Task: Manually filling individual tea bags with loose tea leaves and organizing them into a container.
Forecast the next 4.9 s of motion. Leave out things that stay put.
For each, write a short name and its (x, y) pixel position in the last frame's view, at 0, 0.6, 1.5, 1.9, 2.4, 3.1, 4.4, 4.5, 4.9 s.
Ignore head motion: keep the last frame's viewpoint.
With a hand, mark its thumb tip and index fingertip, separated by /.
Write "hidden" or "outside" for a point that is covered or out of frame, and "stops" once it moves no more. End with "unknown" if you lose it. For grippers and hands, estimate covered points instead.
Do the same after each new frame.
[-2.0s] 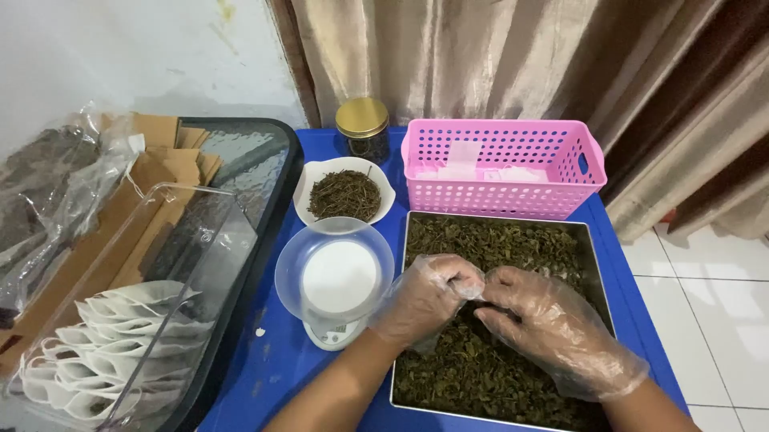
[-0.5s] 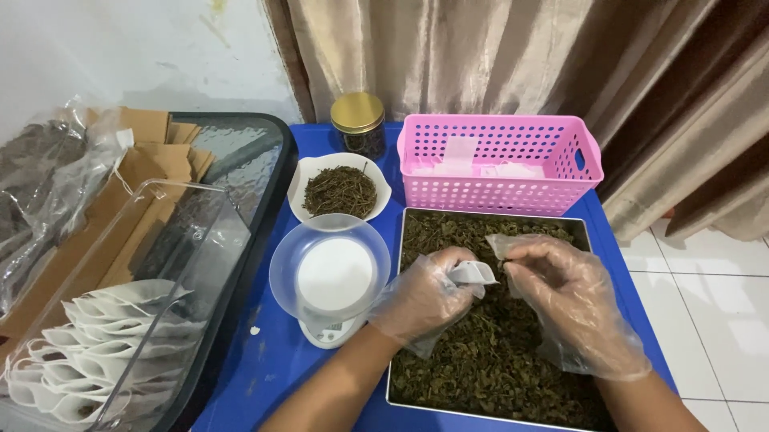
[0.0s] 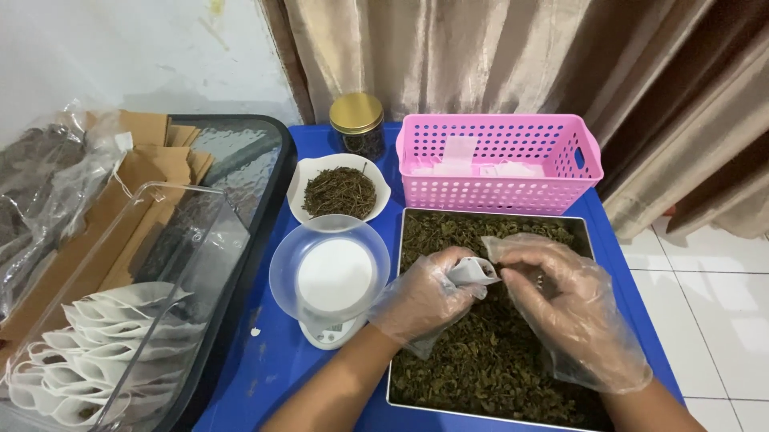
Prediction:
white filter tea bag: (473, 272) (471, 271) (468, 283) (467, 281) (420, 265) (332, 285) stops
left hand: (484, 291)/(483, 268) (486, 288)/(484, 270) (478, 277)/(484, 279) (486, 301)/(488, 272) (495, 266)/(501, 262) (480, 312)/(483, 319) (469, 326)/(471, 317) (479, 322)/(472, 320) (446, 338)/(474, 314)
right hand: (504, 276)/(494, 258) (488, 287)/(480, 261) (483, 297)/(473, 291) (498, 274)/(496, 270) (436, 279)/(411, 277) (448, 286)/(443, 273) (490, 327)/(491, 322) (487, 322)/(488, 318) (487, 309)/(486, 295)

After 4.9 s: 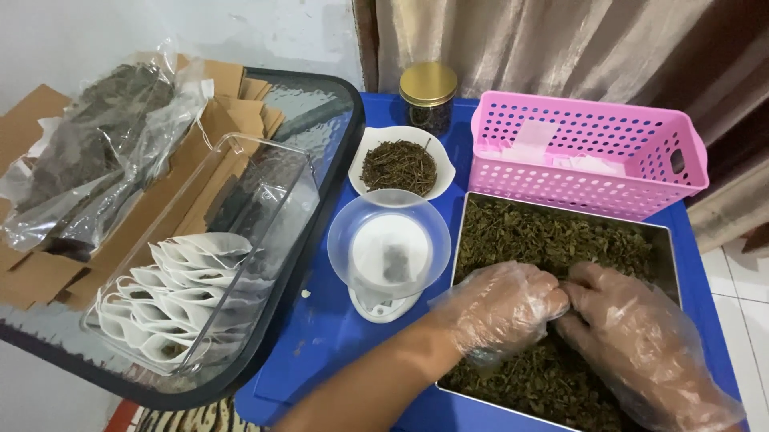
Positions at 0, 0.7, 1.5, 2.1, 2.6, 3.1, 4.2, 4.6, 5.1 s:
white filter tea bag: (395, 260) (395, 260) (404, 245) (393, 267) (259, 191) (200, 238) (226, 241) (193, 241) (208, 236)
left hand: (508, 332)/(543, 313) (544, 308)/(562, 306) (429, 347)/(440, 344) (66, 397)/(65, 349) (156, 380)/outside (169, 372)/outside (159, 377)/outside (160, 379)/outside (164, 380)/(8, 317)
right hand: (559, 310)/(558, 295) (575, 297)/(559, 278) (430, 248)/(430, 241) (399, 257)/(406, 225) (239, 177)/(252, 180) (164, 228)/(184, 240) (174, 231)/(231, 251) (129, 222)/(173, 236) (152, 220)/(194, 234)

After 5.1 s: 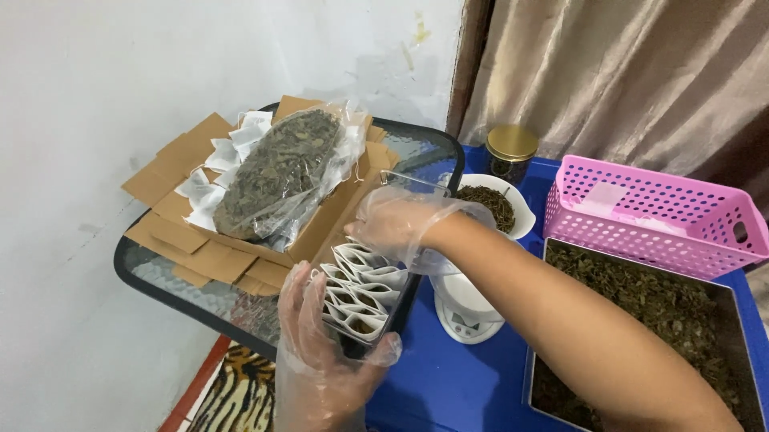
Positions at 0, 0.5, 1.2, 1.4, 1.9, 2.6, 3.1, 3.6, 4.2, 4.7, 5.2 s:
white filter tea bag: (362, 244) (369, 238) (390, 245) stops
white filter tea bag: hidden hidden hidden hidden hidden hidden hidden hidden (707, 208) (725, 201) (731, 194)
left hand: (394, 338)/(318, 275) (392, 344)/(314, 274) (510, 391)/(504, 360) (587, 422)/(578, 414) outside/(612, 421) (688, 270)/(683, 260) (656, 222)/(641, 206) (626, 231)/(611, 221) (653, 202)/(659, 197) (688, 185)/(688, 170) (722, 199)/(723, 175)
right hand: (345, 225)/(384, 239) (352, 209)/(395, 234) outside/(663, 409) outside/(664, 418) (670, 405)/(654, 367) (713, 267)/(705, 257) (651, 220)/(654, 212) (654, 233)/(646, 223) (712, 208)/(699, 193) (729, 203)/(715, 182) (743, 193)/(739, 161)

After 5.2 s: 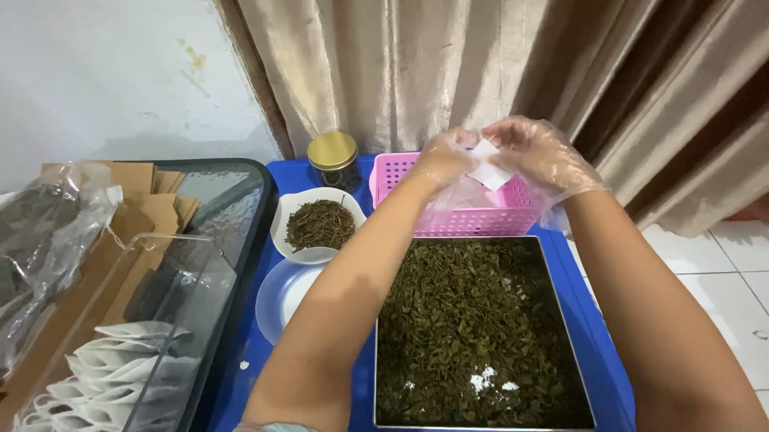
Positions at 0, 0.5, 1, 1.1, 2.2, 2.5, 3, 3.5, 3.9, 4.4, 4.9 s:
white filter tea bag: (488, 166) (479, 253) (463, 298) (460, 299) (451, 308) (444, 288) (431, 281) (448, 288) (453, 318) (445, 317) (439, 322)
left hand: (486, 171)/(485, 147) (455, 247)/(444, 232) (464, 313)/(469, 294) (462, 315)/(464, 296) (448, 310)/(447, 318) (438, 303)/(436, 313) (425, 305)/(431, 309) (441, 305)/(441, 311) (451, 320)/(457, 300) (442, 325)/(450, 303) (446, 327)/(441, 326)
right hand: (488, 166)/(481, 135) (504, 255)/(496, 246) (465, 298)/(456, 277) (461, 302)/(453, 275) (454, 308)/(443, 284) (462, 302)/(456, 287) (469, 314)/(444, 305) (461, 311)/(459, 317) (438, 330)/(449, 321) (456, 322)/(442, 321) (455, 329)/(444, 327)

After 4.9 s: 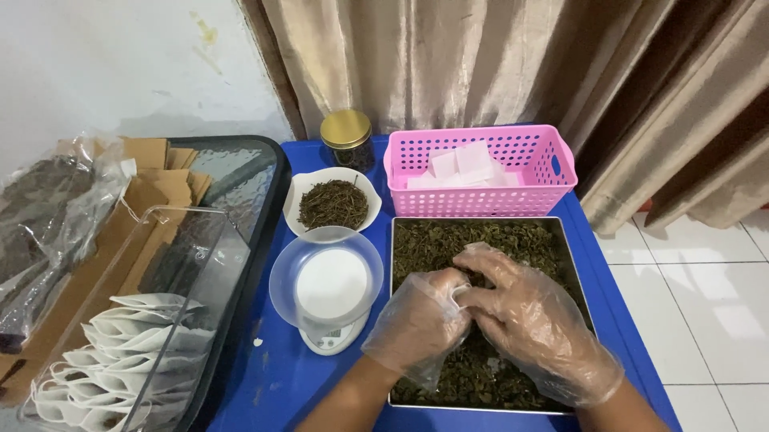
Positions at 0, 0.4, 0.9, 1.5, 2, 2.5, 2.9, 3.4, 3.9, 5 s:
white filter tea bag: (457, 299) (435, 273) (436, 276) (440, 282) (446, 286) (445, 284) (447, 286) (456, 294) stops
left hand: (463, 304)/(458, 303) (441, 284)/(446, 277) (446, 289)/(443, 266) (455, 291)/(456, 285) (458, 300)/(464, 293) (462, 295)/(459, 295) (465, 296)/(461, 294) (463, 303)/(467, 303) (462, 306)/(458, 319) (471, 309)/(480, 289)
right hand: (474, 305)/(462, 303) (466, 343)/(451, 306) (507, 286)/(477, 265) (526, 312)/(508, 266) (580, 288)/(571, 294) (520, 324)/(494, 293) (517, 309)/(502, 290) (505, 295)/(489, 281) (490, 294)/(474, 286) (486, 292)/(467, 279)

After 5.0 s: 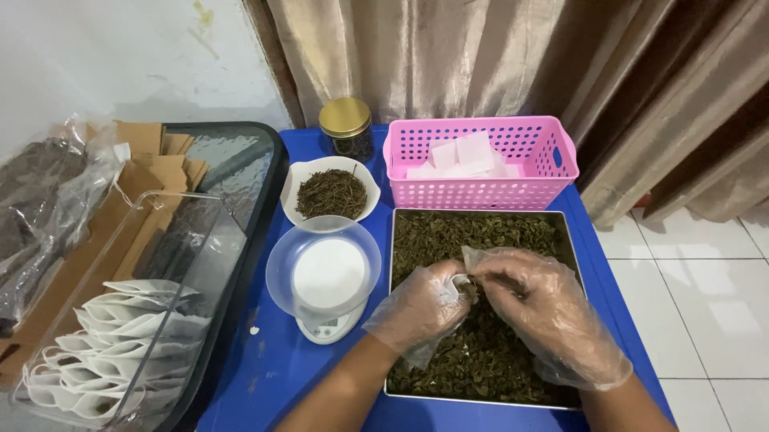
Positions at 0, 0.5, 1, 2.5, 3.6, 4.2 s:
left hand: (470, 300)/(479, 281) (473, 296)/(481, 275) (471, 301)/(476, 286) (478, 302)/(481, 287) (468, 271)/(465, 278) (467, 274)/(472, 285)
right hand: (486, 283)/(467, 270) (476, 297)/(459, 276) (486, 296)/(457, 274) (472, 293)/(457, 278) (485, 275)/(473, 255) (476, 301)/(465, 279)

